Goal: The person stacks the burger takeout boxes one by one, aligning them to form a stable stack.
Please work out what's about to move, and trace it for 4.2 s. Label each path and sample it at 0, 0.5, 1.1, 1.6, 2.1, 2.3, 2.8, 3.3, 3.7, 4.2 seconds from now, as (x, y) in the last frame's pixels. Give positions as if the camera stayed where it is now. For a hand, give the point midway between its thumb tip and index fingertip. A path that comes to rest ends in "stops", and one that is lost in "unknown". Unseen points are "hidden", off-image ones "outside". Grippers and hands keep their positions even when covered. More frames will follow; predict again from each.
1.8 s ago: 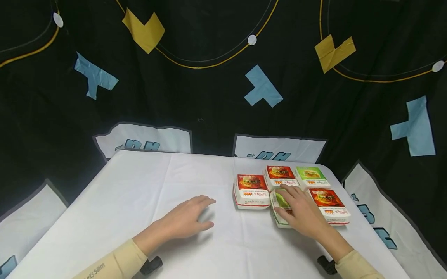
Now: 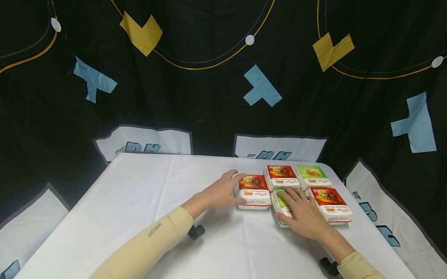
red and white burger box: (253, 191) (254, 191) (254, 191) (252, 192) (246, 193) (243, 194) (236, 194) (229, 194) (225, 193) (221, 194)
left hand: (241, 187) (247, 187) (249, 189) (246, 190) (240, 191) (237, 192) (230, 192) (223, 192) (219, 192) (215, 192)

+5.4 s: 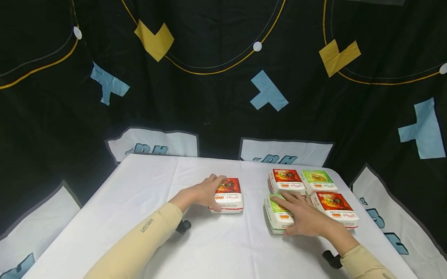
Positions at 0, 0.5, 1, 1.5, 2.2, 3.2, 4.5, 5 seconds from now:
green and white burger box: (284, 213) (278, 212) (273, 211) (269, 209) (267, 206) (262, 200) (248, 189) (245, 187)
right hand: (270, 214) (264, 212) (259, 211) (256, 209) (253, 206) (249, 200) (236, 190) (234, 188)

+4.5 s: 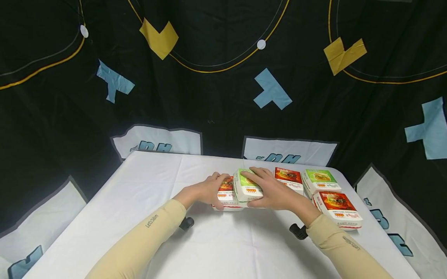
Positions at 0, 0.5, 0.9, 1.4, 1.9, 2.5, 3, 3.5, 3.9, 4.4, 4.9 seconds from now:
green and white burger box: (250, 187) (247, 185) (245, 185) (242, 183) (240, 183) (237, 183) (235, 183) (232, 182) (231, 181) stops
right hand: (238, 188) (236, 186) (233, 185) (231, 184) (228, 184) (228, 186) (228, 185) (226, 184) (225, 184) (222, 183) (221, 182)

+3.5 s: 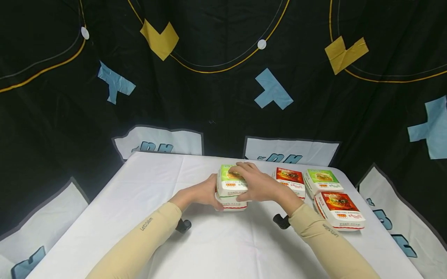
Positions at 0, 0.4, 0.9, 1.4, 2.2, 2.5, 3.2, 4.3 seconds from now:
left hand: (222, 194) (223, 193) (220, 190) (220, 189) (222, 191) (219, 187) (219, 179) (220, 179)

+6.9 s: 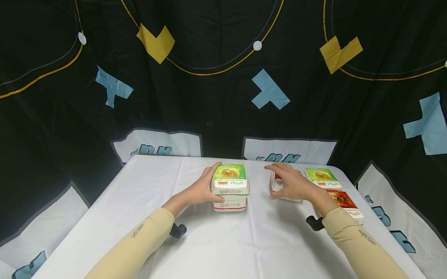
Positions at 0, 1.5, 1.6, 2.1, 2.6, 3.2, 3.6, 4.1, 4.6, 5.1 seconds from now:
right hand: (260, 181) (272, 180) stops

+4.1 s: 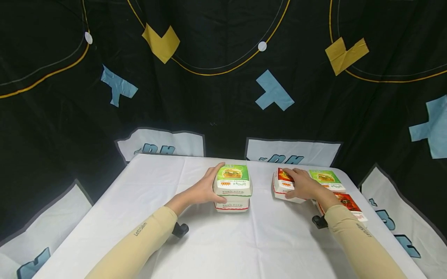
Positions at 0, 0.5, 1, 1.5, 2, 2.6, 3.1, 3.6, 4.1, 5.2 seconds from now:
red and white burger box: (290, 184) (289, 184) (288, 183) (286, 181) (284, 180) (281, 179) (278, 176) (276, 175) (271, 174) (262, 169)
right hand: (277, 182) (276, 181) (275, 181) (274, 178) (272, 177) (269, 176) (268, 174) (266, 172) (262, 171) (254, 168)

